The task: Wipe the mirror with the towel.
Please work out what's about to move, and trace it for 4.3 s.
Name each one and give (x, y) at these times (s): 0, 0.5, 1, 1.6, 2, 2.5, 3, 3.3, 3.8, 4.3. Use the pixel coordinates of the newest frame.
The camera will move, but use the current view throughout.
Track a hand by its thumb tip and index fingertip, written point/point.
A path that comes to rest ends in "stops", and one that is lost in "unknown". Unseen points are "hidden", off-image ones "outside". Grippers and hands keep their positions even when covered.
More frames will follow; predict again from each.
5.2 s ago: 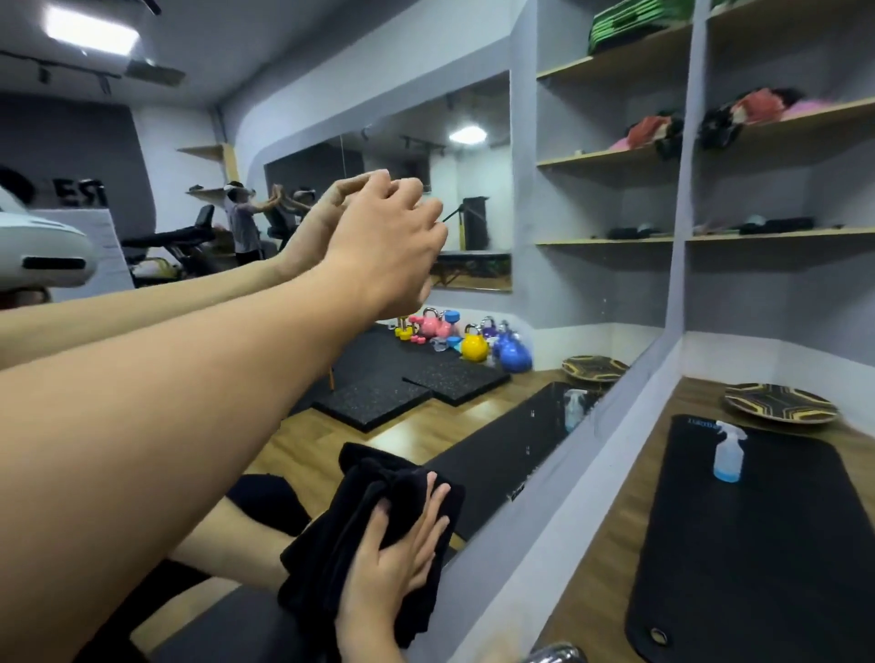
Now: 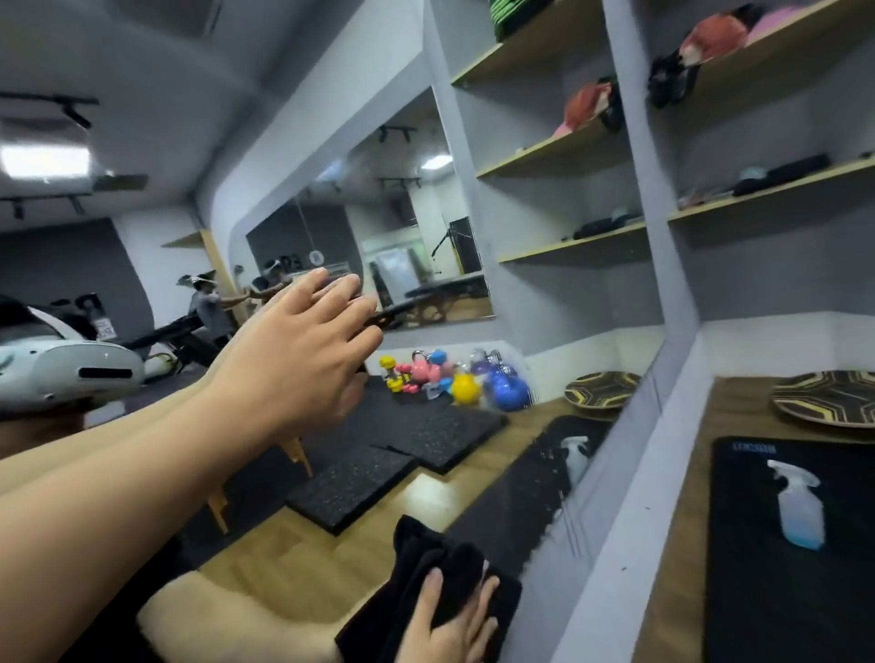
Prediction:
black folded towel: hidden hidden hidden (375, 112) (486, 280) (538, 506) (537, 441) (498, 267) (375, 133) (567, 381)

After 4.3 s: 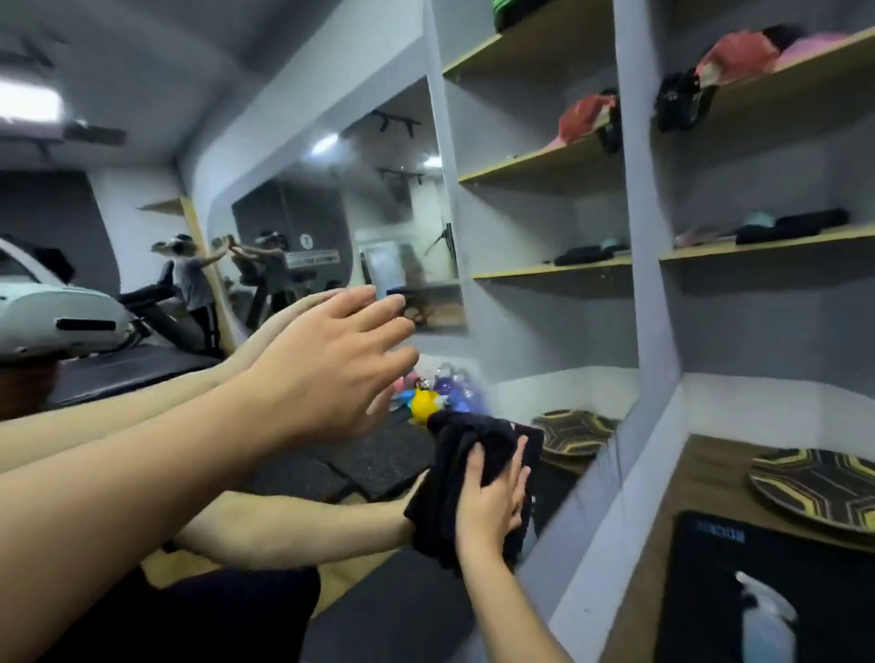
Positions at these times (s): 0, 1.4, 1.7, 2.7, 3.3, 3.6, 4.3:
black folded towel: (476, 489) (464, 180) (481, 278) (524, 520) (540, 381) (503, 196) (560, 339)
left hand: (392, 374)/(375, 355) (495, 217)/(466, 239) (516, 232)/(494, 236) (504, 329)/(487, 321) (507, 299)/(497, 290) (499, 179)/(481, 172) (545, 289)/(544, 272)
right hand: (477, 443)/(521, 432) (411, 168)/(437, 123) unknown

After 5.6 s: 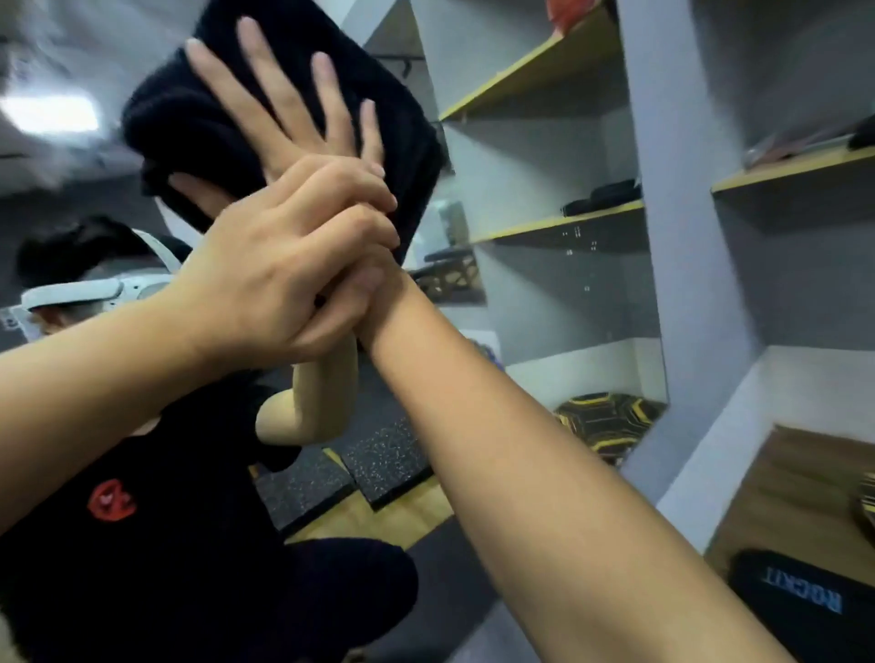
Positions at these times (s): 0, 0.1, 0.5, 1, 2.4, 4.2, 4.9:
black folded towel: (417, 205) (419, 191) (543, 521) (536, 313) (536, 172) (489, 478) (467, 485)

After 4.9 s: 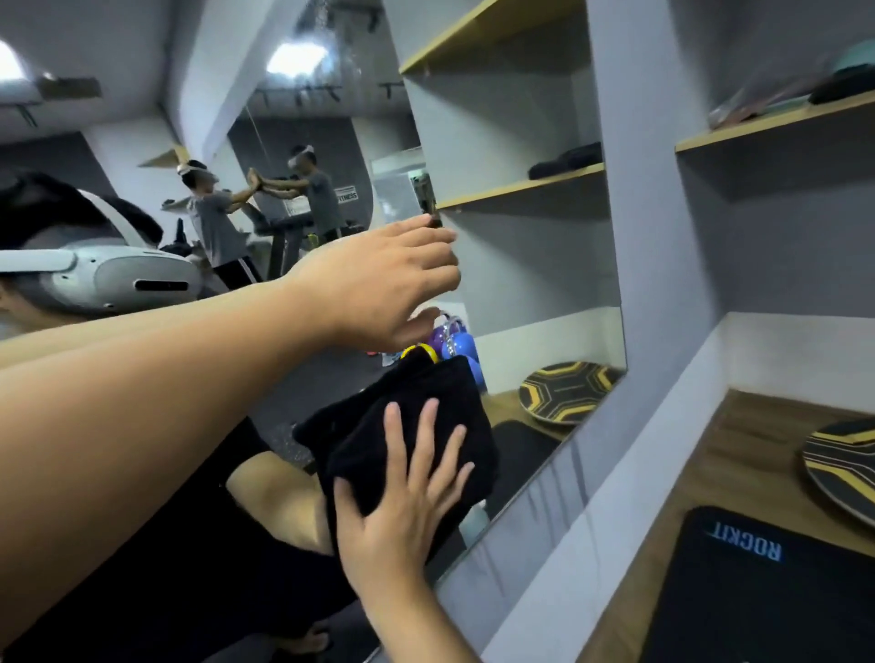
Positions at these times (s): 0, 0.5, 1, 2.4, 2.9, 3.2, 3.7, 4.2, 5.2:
black folded towel: (403, 458) (283, 567) (292, 488) outside outside outside outside outside hidden
left hand: (440, 312)/(440, 279) (424, 378)/(440, 353) (386, 339)/(390, 329) (540, 17)/(554, 21) unknown
right hand: (331, 474)/(393, 401) (144, 640)/(237, 499) (204, 555)/(272, 444) outside unknown

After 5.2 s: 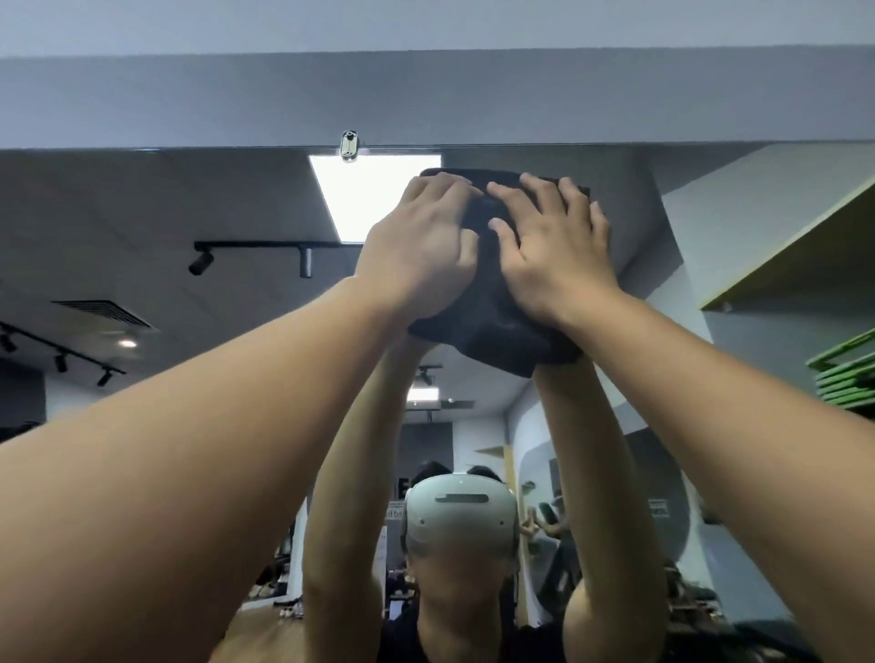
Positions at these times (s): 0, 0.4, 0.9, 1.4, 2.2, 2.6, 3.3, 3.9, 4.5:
black folded towel: (499, 269) (463, 298) (383, 501) outside outside outside (233, 342) (272, 212) (254, 246)
left hand: (461, 229)/(475, 196) (413, 269)/(427, 232) (312, 529)/(341, 432) outside unknown
right hand: (500, 218)/(495, 182) (457, 256)/(452, 215) (376, 487)/(381, 407) outside unknown

